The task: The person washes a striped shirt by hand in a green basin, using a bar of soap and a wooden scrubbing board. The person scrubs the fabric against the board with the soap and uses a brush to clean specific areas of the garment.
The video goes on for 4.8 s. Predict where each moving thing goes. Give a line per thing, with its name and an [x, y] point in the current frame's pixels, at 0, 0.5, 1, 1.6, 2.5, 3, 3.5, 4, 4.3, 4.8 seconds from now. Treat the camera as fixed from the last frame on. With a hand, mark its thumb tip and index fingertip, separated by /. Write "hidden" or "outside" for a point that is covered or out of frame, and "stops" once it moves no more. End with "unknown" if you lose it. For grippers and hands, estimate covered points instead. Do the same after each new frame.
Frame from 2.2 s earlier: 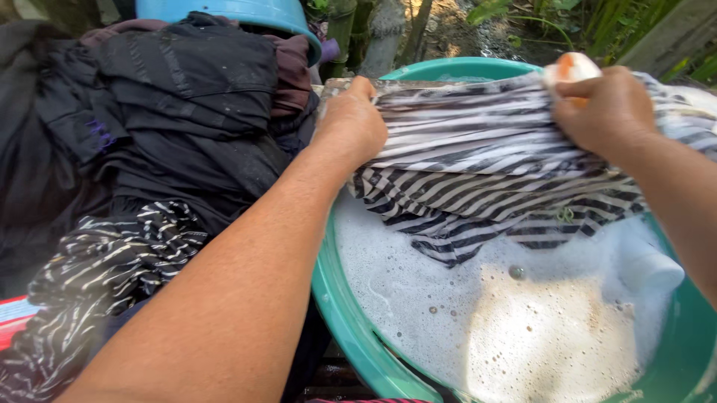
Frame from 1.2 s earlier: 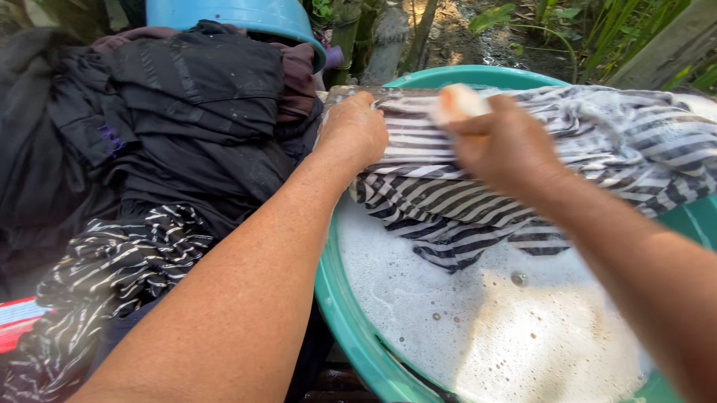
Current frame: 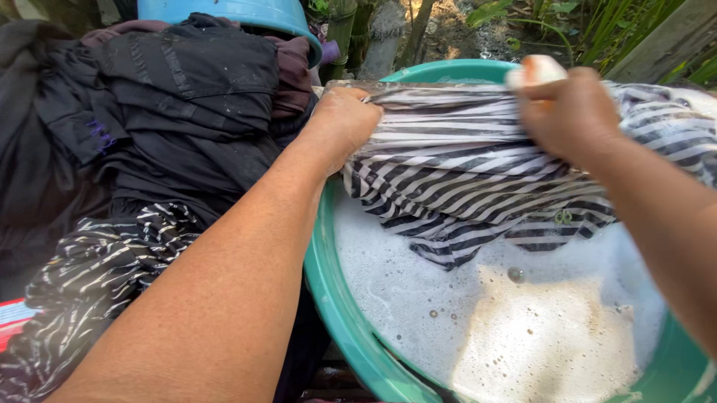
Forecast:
black and white striped shirt: [504, 166] [501, 166] [511, 185] [538, 161] [495, 176] [503, 174] [503, 173] [504, 174] [512, 191] [501, 176]
white and orange scrub brush: [540, 84] [550, 90] [435, 99] [421, 123] [539, 83] [559, 89] [559, 93] [521, 101] [430, 104] [489, 57]
left hand: [383, 112]/[381, 109] [381, 104]/[377, 104] [398, 148]/[406, 147] [373, 152]/[383, 151] [363, 142]/[375, 144] [362, 145]/[374, 146] [358, 148]/[358, 136] [359, 149]/[358, 145] [369, 144]/[368, 132] [366, 88]/[377, 87]
right hand: [516, 109]/[531, 99] [521, 121]/[524, 108] [456, 127]/[452, 115] [433, 155]/[434, 141] [505, 99]/[517, 91] [527, 109]/[533, 102] [526, 121]/[530, 107] [502, 136]/[507, 125] [454, 145]/[450, 127] [466, 106]/[472, 91]

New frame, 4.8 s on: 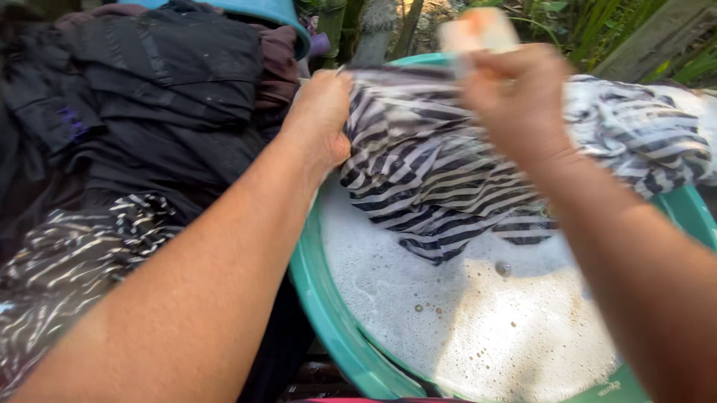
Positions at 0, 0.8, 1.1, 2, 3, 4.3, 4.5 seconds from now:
black and white striped shirt: [493, 168] [477, 174] [483, 165] [486, 167] [490, 173] [497, 164] [500, 161]
white and orange scrub brush: [482, 47] [428, 90] [512, 63] [554, 83] [477, 101] [585, 98] [576, 94]
left hand: [358, 78]/[370, 77] [318, 101]/[313, 108] [313, 112]/[307, 115] [317, 116]/[310, 114] [422, 131]/[408, 91] [418, 111]/[400, 92] [409, 104]/[409, 89]
right hand: [459, 97]/[465, 82] [433, 120]/[440, 112] [498, 91]/[502, 78] [526, 105]/[541, 98] [476, 133]/[481, 122] [568, 123]/[570, 107] [562, 119]/[572, 100]

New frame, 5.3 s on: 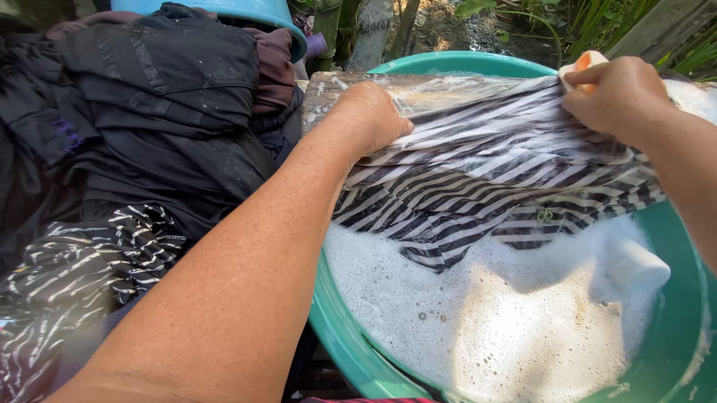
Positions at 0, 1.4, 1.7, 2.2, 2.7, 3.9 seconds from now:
white and orange scrub brush: [585, 76] [486, 90] [492, 82] [518, 77] [601, 84] [576, 84]
right hand: [558, 99]/[566, 82] [477, 121]/[478, 111] [478, 122]/[473, 112] [500, 118]/[497, 107] [582, 108]/[586, 89] [543, 112]/[544, 97]

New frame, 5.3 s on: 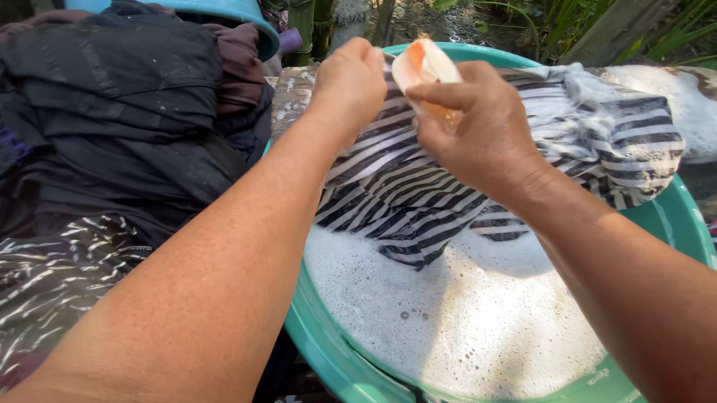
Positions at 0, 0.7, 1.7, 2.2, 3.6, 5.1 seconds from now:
black and white striped shirt: [470, 190] [473, 171] [514, 156] [490, 153] [520, 151] [479, 163]
white and orange scrub brush: [430, 81] [447, 84] [405, 110] [571, 75] [414, 118] [540, 79]
left hand: [380, 67]/[379, 73] [351, 69]/[359, 87] [383, 66]/[364, 89] [443, 72]/[457, 77] [379, 81]/[370, 98] [370, 111]/[385, 88]
right hand: [451, 115]/[447, 101] [445, 121]/[452, 107] [426, 137]/[447, 108] [557, 99]/[558, 81] [437, 146]/[443, 135] [512, 101]/[516, 84]

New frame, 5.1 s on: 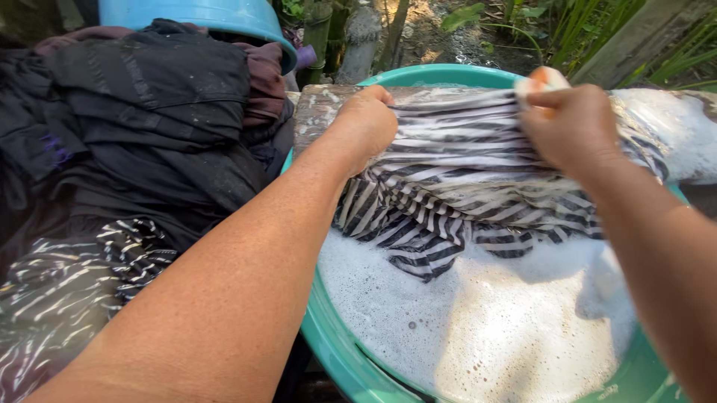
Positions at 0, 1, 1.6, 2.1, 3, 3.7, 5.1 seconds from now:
black and white striped shirt: [487, 174] [486, 179] [491, 176] [490, 183] [523, 172] [517, 175] [537, 195]
white and orange scrub brush: [546, 94] [528, 101] [587, 101] [560, 98] [516, 266] [518, 274] [499, 305]
left hand: [382, 124]/[396, 102] [379, 125]/[391, 103] [379, 122]/[392, 97] [400, 136]/[410, 141] [435, 95]/[432, 95] [544, 83]/[549, 77] [555, 112]/[551, 122]
right hand: [519, 115]/[523, 99] [511, 128]/[521, 115] [542, 122]/[549, 114] [535, 120]/[543, 114] [534, 253]/[516, 251] [517, 255]/[507, 253] [596, 127]/[582, 133]

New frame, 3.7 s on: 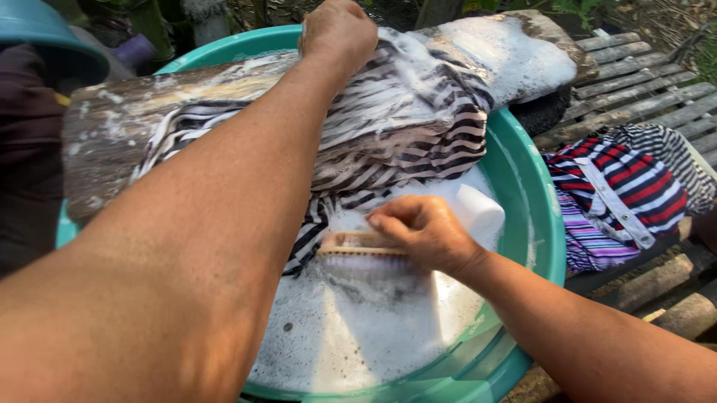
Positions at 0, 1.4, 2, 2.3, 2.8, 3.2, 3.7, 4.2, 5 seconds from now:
black and white striped shirt: [370, 140] [329, 174] [339, 124] [336, 142] [326, 149] [319, 148] [311, 165] [305, 162] [323, 150]
white and orange scrub brush: [367, 253] [345, 297] [345, 297] [345, 297] [345, 297] [362, 304] [306, 85] [282, 77] [401, 36]
left hand: [361, 35]/[367, 26] [294, 75]/[314, 87] [121, 32]/[135, 47] [185, 75]/[177, 68] [172, 76]/[171, 68] [175, 107]/[193, 95] [184, 111]/[192, 84] [183, 115]/[193, 97] [203, 130]/[196, 84]
right hand: [374, 229]/[367, 228] [360, 83]/[356, 91] outside/[470, 6] [396, 30]/[399, 23] [373, 265]/[370, 240] [396, 296]/[388, 263] [323, 63]/[304, 25] [301, 107]/[307, 39] [386, 59]/[386, 48]

